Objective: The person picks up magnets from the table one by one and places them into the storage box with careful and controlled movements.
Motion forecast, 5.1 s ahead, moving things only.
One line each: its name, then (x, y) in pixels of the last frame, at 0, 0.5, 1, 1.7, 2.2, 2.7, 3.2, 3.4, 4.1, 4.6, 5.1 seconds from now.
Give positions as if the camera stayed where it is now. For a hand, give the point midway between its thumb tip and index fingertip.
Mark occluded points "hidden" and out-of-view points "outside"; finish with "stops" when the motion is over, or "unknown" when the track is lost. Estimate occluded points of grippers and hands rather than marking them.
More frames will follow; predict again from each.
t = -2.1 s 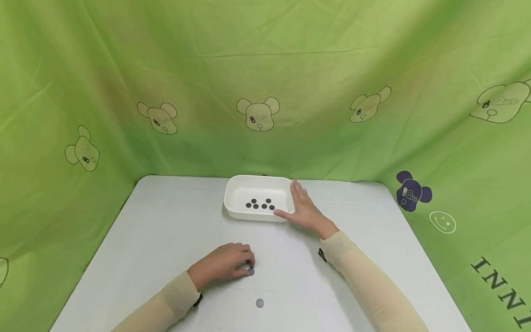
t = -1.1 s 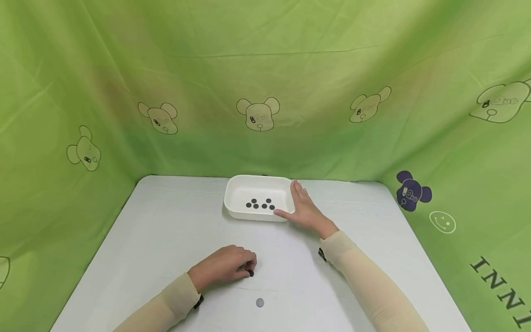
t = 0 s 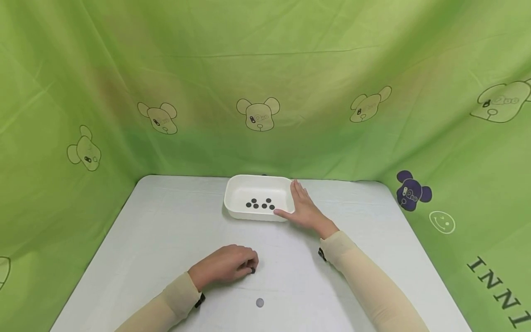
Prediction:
small round dark magnet: (253, 271) (253, 261) (252, 246) (255, 223) (257, 211) (258, 203) (259, 198) stops
left hand: (266, 270) (265, 260) (264, 245) (268, 222) (270, 210) (271, 202) (271, 198) stops

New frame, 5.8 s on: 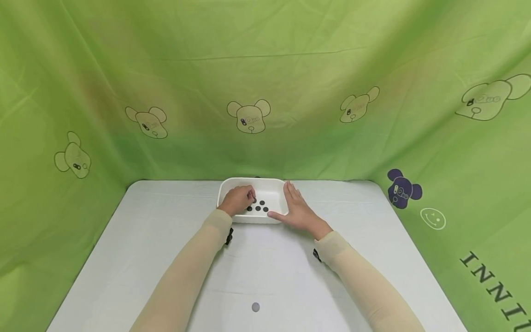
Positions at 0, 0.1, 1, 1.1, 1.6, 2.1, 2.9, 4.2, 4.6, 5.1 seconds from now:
left hand: (267, 199) (267, 199) (268, 197) (268, 196) (266, 196) (261, 203) (264, 226) (270, 295) (269, 302) (268, 305)

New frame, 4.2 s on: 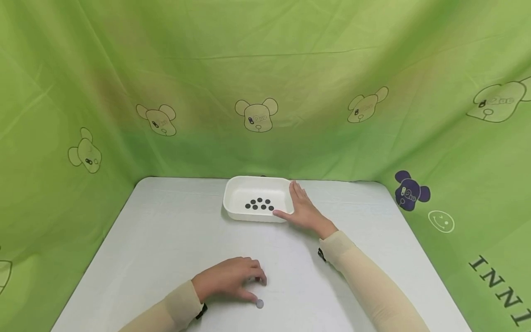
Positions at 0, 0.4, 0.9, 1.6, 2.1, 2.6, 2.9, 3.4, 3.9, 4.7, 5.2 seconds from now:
small round dark magnet: (260, 303) (260, 303) (260, 303) (259, 305) (260, 306) (262, 303) (265, 288) (261, 253) (264, 220) (265, 198) (265, 195)
left hand: (275, 293) (274, 300) (272, 303) (273, 304) (273, 305) (274, 302) (276, 287) (275, 253) (278, 220) (278, 197) (279, 194)

